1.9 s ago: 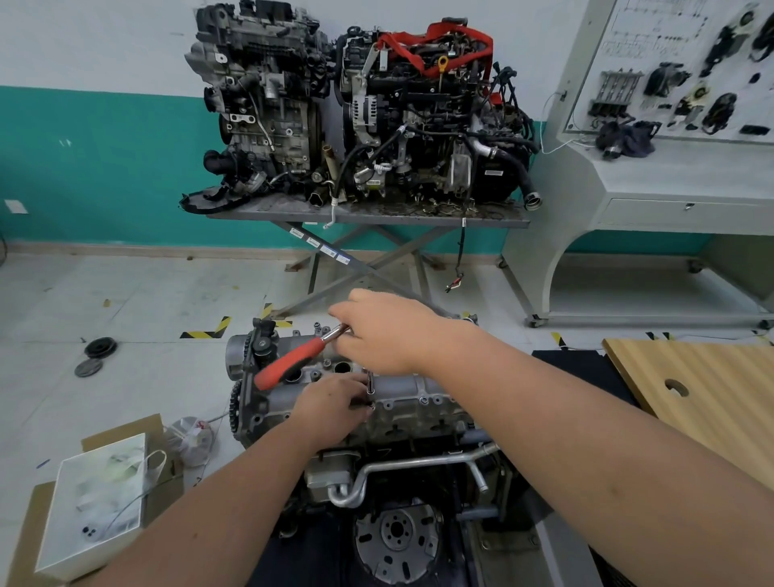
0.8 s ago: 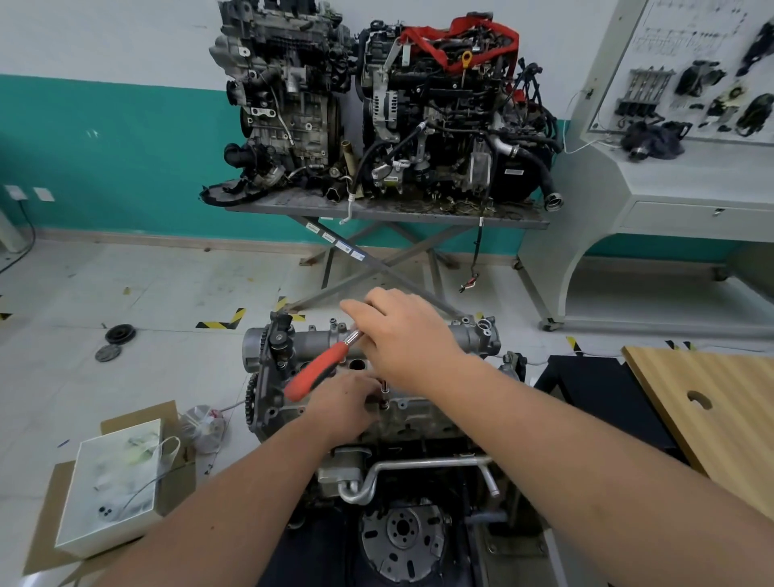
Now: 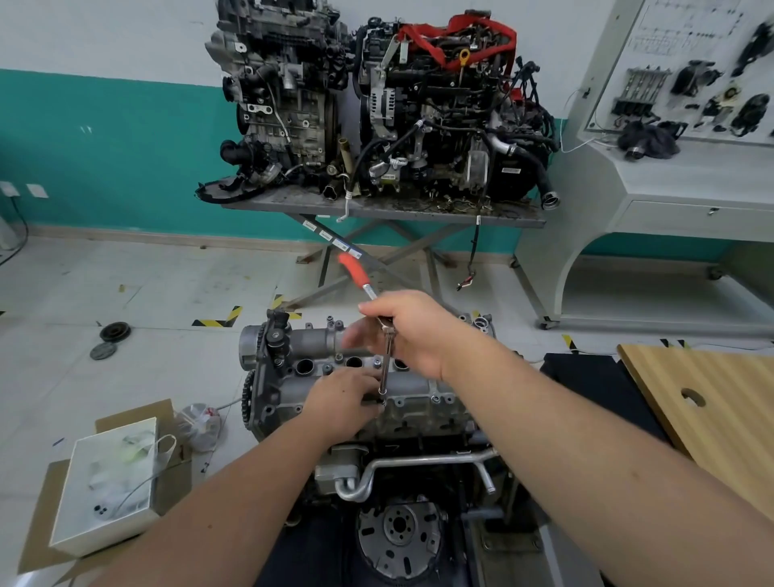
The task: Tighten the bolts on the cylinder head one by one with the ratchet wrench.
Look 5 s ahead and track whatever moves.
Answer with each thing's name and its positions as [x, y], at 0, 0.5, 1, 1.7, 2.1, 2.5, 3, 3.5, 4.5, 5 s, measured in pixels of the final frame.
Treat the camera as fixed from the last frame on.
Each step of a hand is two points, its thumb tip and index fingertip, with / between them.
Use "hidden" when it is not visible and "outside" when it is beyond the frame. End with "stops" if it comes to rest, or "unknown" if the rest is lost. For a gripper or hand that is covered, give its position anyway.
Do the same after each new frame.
red-handled ratchet wrench with socket extension: [365, 284] [376, 363] [344, 349] [397, 285] [369, 363] [328, 350] [357, 287] [392, 359] [364, 288] [354, 287]
left hand: [383, 404]/[378, 402] [381, 402]/[378, 380] [379, 403]/[379, 398] [383, 403]/[379, 400] [383, 403]/[379, 375] [380, 398]/[380, 367] [381, 402]/[378, 401] [376, 401]/[375, 397] [382, 410]/[377, 404] [382, 406]/[382, 399]
right hand: [359, 308]/[354, 317] [369, 321]/[350, 298] [359, 337]/[342, 293] [355, 299]/[355, 303] [372, 323]/[351, 298] [348, 335]/[332, 297] [357, 309]/[351, 322] [374, 315]/[364, 291] [360, 311]/[359, 323] [355, 310]/[351, 322]

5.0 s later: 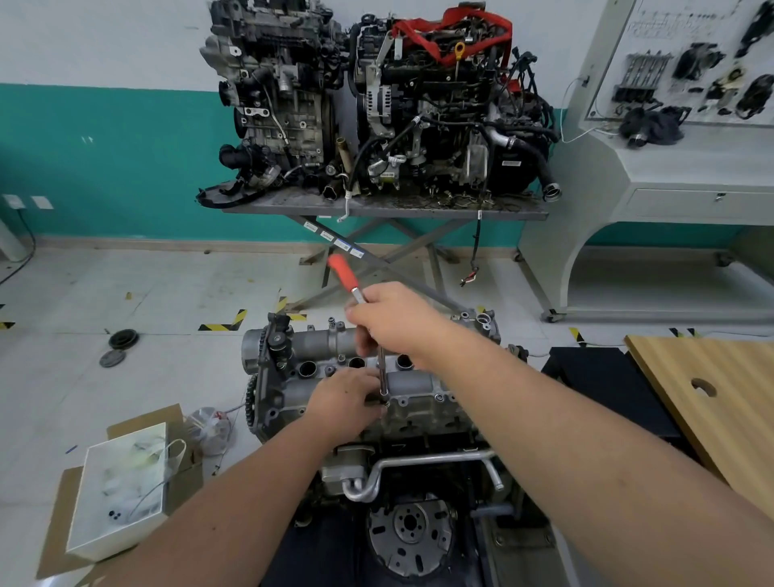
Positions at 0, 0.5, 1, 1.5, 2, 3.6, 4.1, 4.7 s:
red-handled ratchet wrench with socket extension: [353, 288] [347, 292] [320, 319] [337, 292] [333, 310] [379, 352] [329, 339] [309, 349]
left hand: [386, 406]/[386, 399] [388, 405]/[381, 401] [388, 405]/[382, 401] [370, 393]/[383, 391] [337, 294]/[359, 303] [408, 301]/[428, 303] [397, 311]/[398, 311] [328, 297]/[380, 300]
right hand: [353, 311]/[350, 324] [348, 296]/[365, 322] [326, 318]/[347, 332] [336, 295]/[344, 315] [368, 316]/[335, 315] [388, 350]/[381, 353] [380, 389]/[397, 387] [375, 389]/[386, 402]

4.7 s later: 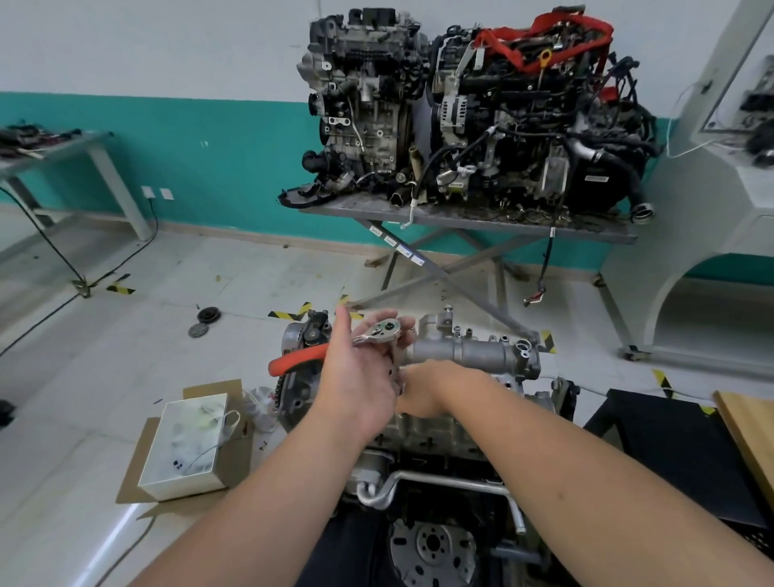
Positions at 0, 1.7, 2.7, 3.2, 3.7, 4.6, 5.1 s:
red-handled ratchet wrench with socket extension: [329, 350] [352, 351] [443, 348] [346, 337] [380, 288] [347, 340] [386, 287]
left hand: [348, 302]/[399, 312] [386, 297]/[421, 306] [445, 332]/[408, 342] [384, 304]/[415, 304] [396, 306]/[405, 321] [381, 302]/[408, 306] [401, 315]/[413, 324]
right hand: [391, 399]/[402, 414] [398, 402]/[401, 390] [396, 387]/[392, 388] [396, 387]/[399, 391] [386, 388]/[395, 390] [389, 376]/[393, 386] [398, 384]/[399, 387]

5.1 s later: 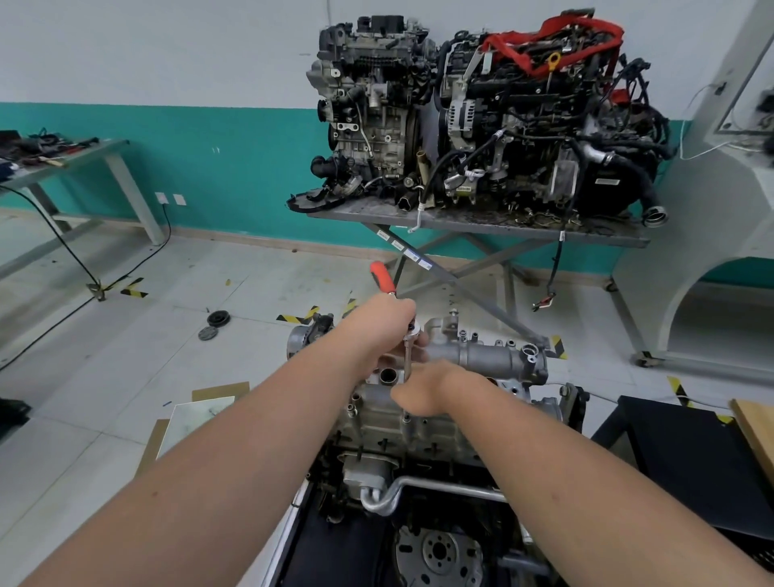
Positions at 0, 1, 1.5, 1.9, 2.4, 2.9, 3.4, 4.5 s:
red-handled ratchet wrench with socket extension: [391, 290] [437, 367] [356, 346] [351, 336] [362, 306] [402, 296] [449, 372] [394, 293]
left hand: [405, 318]/[418, 327] [438, 351]/[423, 344] [399, 324]/[401, 321] [410, 332]/[395, 325] [393, 305]/[406, 323] [414, 323]/[426, 324] [465, 341]/[430, 345] [417, 314]/[418, 327]

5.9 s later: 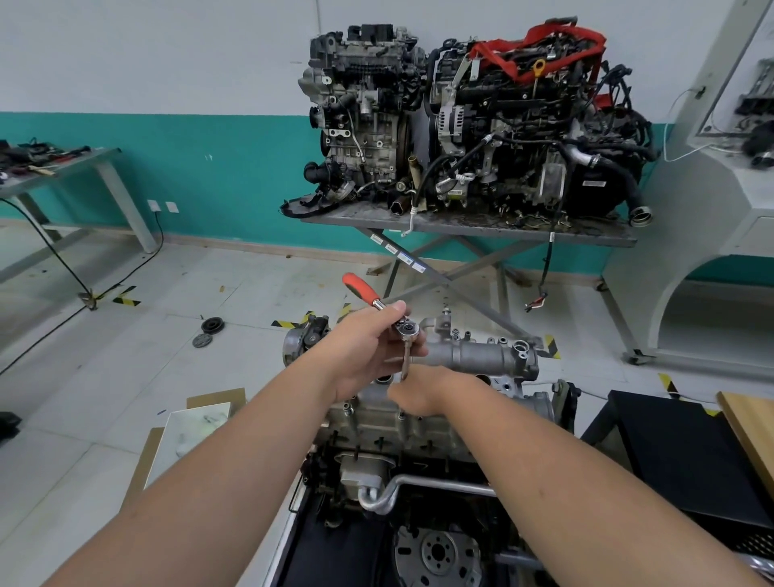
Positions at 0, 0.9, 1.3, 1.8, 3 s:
red-handled ratchet wrench with socket extension: [374, 300] [444, 368] [346, 338] [382, 293] [341, 335]
left hand: [403, 307]/[414, 318] [436, 347]/[420, 345] [370, 309]/[417, 321] [397, 320]/[408, 334] [377, 305]/[403, 321]
right hand: [396, 387]/[405, 397] [428, 374]/[416, 395] [394, 381]/[391, 390] [395, 389]/[402, 407] [392, 380]/[394, 391]

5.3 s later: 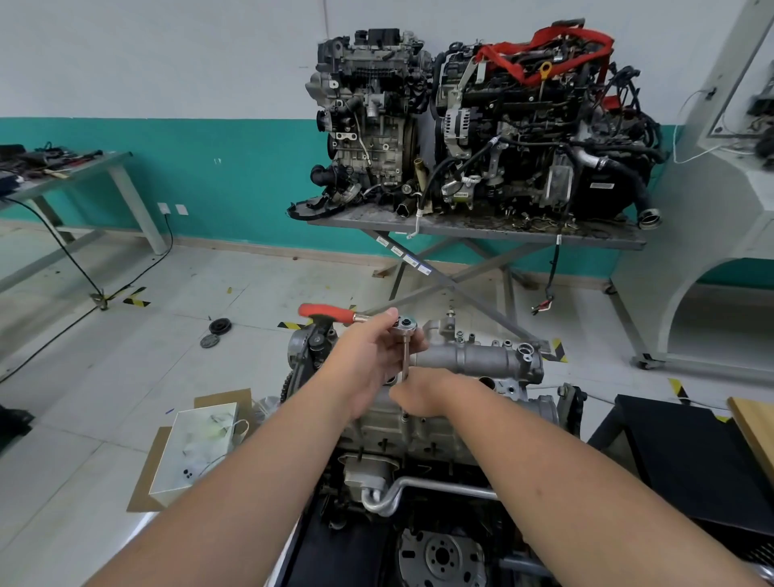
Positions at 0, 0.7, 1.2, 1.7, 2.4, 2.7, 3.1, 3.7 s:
red-handled ratchet wrench with socket extension: [352, 317] [469, 326] [399, 371] [365, 306] [470, 344] [430, 369] [348, 332] [378, 305]
left hand: [396, 314]/[411, 327] [451, 346]/[440, 343] [426, 329]/[425, 302] [388, 299]/[407, 323] [441, 341]/[441, 339] [444, 338]/[427, 334] [381, 308]/[406, 318] [406, 315]/[411, 330]
right hand: [399, 387]/[403, 387] [398, 389]/[397, 407] [389, 404]/[375, 394] [396, 387]/[397, 401] [401, 389]/[404, 405] unknown

